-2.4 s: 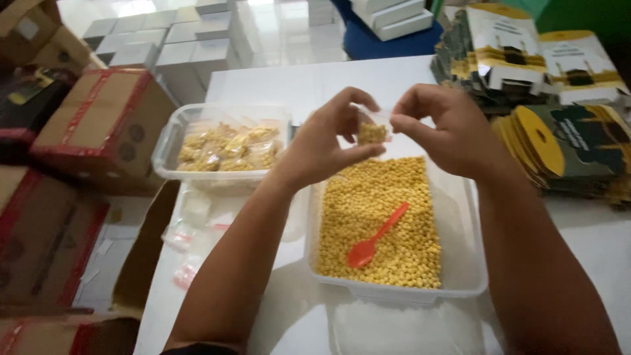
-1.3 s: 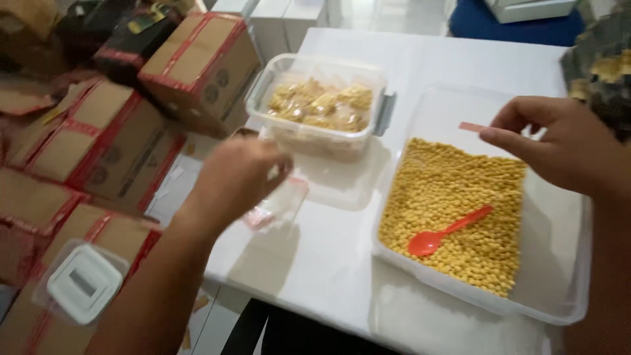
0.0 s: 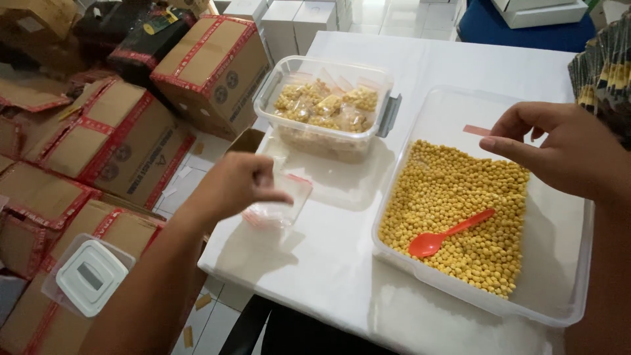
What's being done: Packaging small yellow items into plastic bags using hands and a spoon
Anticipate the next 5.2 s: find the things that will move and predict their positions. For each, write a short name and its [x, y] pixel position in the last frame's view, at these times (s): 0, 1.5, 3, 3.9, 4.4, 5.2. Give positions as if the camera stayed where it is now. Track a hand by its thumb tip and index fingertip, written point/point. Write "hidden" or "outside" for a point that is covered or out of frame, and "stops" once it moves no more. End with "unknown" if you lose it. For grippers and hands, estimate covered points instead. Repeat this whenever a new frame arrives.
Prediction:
small clear zip bag: hidden [539, 108] [524, 106] [529, 105] [541, 102] [534, 108]
left hand: [291, 207]/[259, 193] [570, 115]/[542, 115] [507, 115]/[490, 122] [537, 131]/[564, 87] [539, 120]/[564, 83] [548, 119]/[560, 94]
right hand: [484, 142]/[496, 149] [517, 107]/[533, 128] [534, 117]/[543, 124] [545, 97]/[541, 121] [534, 100]/[556, 129] [537, 102]/[559, 130]

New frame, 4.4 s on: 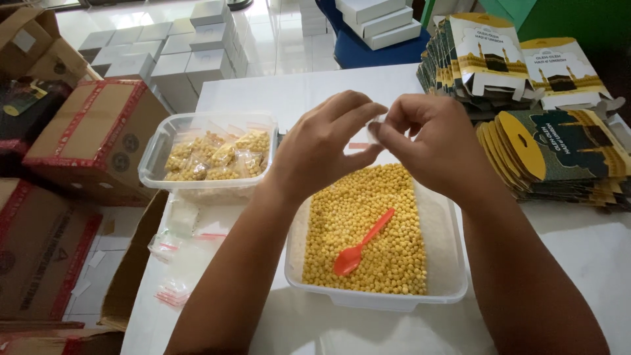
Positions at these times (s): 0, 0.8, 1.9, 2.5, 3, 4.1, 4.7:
orange plastic spoon: [361, 246] [361, 246] [337, 223] [349, 235] [406, 185] [413, 134] [366, 264]
small clear zip bag: [375, 128] [372, 134] [358, 137] [361, 139] [362, 149] [363, 154] [357, 115]
left hand: [381, 142]/[381, 112] [385, 140]/[382, 121] [373, 148]/[371, 128] [374, 148]/[375, 127] [376, 161]/[375, 145] [377, 169]/[377, 153] [373, 126]/[372, 106]
right hand: [371, 127]/[392, 147] [374, 128]/[396, 147] [358, 218]/[364, 220] [366, 225]/[373, 226] [424, 180]/[438, 187] [438, 125]/[454, 133] [370, 250]/[381, 254]

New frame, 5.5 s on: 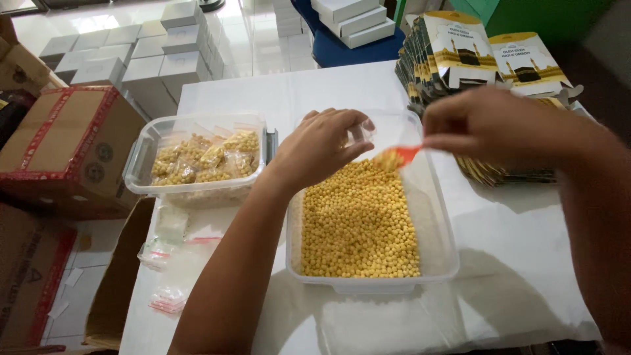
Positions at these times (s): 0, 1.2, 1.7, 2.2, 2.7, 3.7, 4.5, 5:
orange plastic spoon: [410, 152] [373, 196] [357, 232] [420, 137] [409, 126] [349, 205] stops
small clear zip bag: [357, 136] [351, 119] [346, 114] [353, 138] [356, 141] [349, 124] [358, 128] [355, 130]
left hand: [372, 146]/[371, 132] [364, 114]/[362, 105] [361, 109]/[361, 103] [376, 148]/[367, 134] [374, 156]/[365, 134] [370, 132]/[355, 123] [351, 103]/[356, 111] [348, 105]/[351, 110]
right hand: [426, 148]/[438, 152] [405, 162]/[409, 176] [367, 217]/[373, 220] [435, 134]/[445, 136] [426, 122]/[444, 123] [373, 178]/[377, 181] [364, 104]/[366, 105] [374, 106]/[379, 112]

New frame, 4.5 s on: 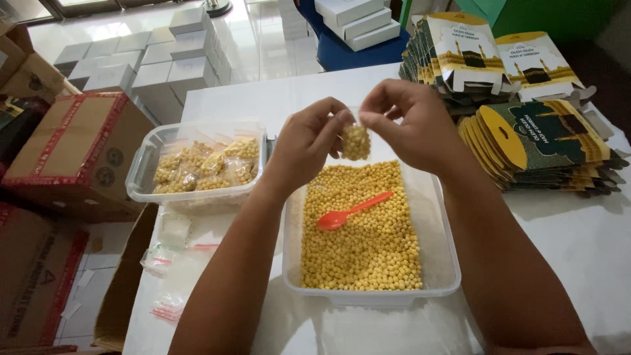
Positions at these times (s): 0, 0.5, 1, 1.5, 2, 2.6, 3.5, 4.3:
small clear zip bag: [355, 138] [352, 140] [264, 104] hidden hidden hidden hidden hidden
small clear zip bag: hidden hidden hidden hidden [189, 318] [130, 302] [344, 142] [344, 124]
left hand: [347, 114]/[353, 122] [343, 115]/[348, 120] [275, 106]/[254, 66] [116, 248]/[116, 264] [188, 320]/[180, 328] [134, 300]/[122, 311] [345, 146]/[353, 113] [346, 126]/[339, 145]
right hand: [360, 113]/[364, 115] [371, 116]/[377, 121] [355, 121]/[367, 130] [357, 126]/[370, 129] [360, 124]/[372, 127] [352, 131]/[363, 131] [355, 153]/[355, 159] [345, 143]/[348, 144]

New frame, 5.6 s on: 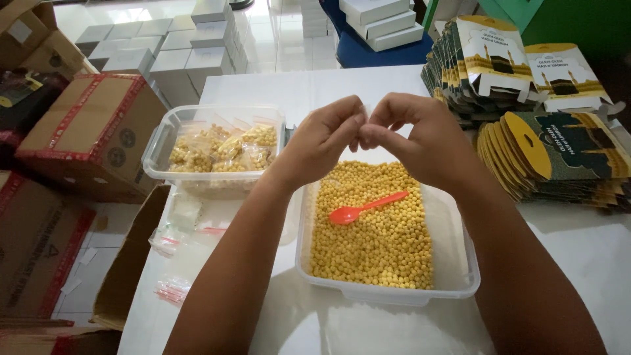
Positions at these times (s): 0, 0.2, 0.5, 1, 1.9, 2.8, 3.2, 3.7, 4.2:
orange plastic spoon: [361, 209] [361, 209] [361, 209] [361, 209] [361, 209] [361, 212] [350, 212] [366, 239] [429, 153]
small clear zip bag: [366, 120] [371, 123] [374, 129] [385, 118] [377, 140] [354, 121] [354, 122] [356, 135] [362, 157]
left hand: [362, 114]/[366, 136] [369, 120]/[377, 131] [366, 131]/[373, 128] [372, 146]/[382, 102] [379, 148]/[388, 125] [363, 132]/[365, 108] [366, 134]/[366, 111] [372, 146]/[373, 128] [378, 177]/[377, 155]
right hand: [356, 131]/[365, 139] [365, 128]/[376, 136] [375, 124]/[385, 138] [382, 123]/[382, 128] [372, 130]/[377, 137] [379, 209]/[374, 210] [363, 206]/[366, 212] [380, 225]/[385, 233] [452, 148]/[454, 155]

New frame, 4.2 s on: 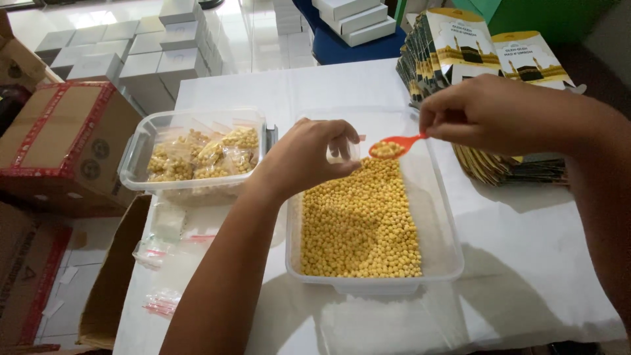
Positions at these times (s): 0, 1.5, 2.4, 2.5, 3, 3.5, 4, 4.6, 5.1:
orange plastic spoon: [408, 142] [380, 136] [352, 239] [356, 227] [418, 142] [409, 131] [402, 128] [356, 255] [396, 177]
small clear zip bag: [344, 150] [344, 147] [337, 119] [341, 126] [355, 145] [357, 150] [354, 151] [341, 122] [345, 139]
left hand: [361, 169]/[359, 147] [363, 157]/[356, 143] [345, 110]/[355, 106] [352, 119]/[358, 112] [369, 162]/[361, 142] [370, 165]/[362, 145] [370, 161]/[363, 147] [351, 113]/[355, 113] [365, 150]/[356, 137]
right hand: [430, 135]/[432, 142] [417, 125]/[402, 130] [363, 222]/[370, 234] [372, 211]/[373, 222] [440, 135]/[439, 140] [428, 125]/[432, 127] [432, 126]/[442, 130] [361, 241]/[375, 246] [413, 171]/[416, 179]

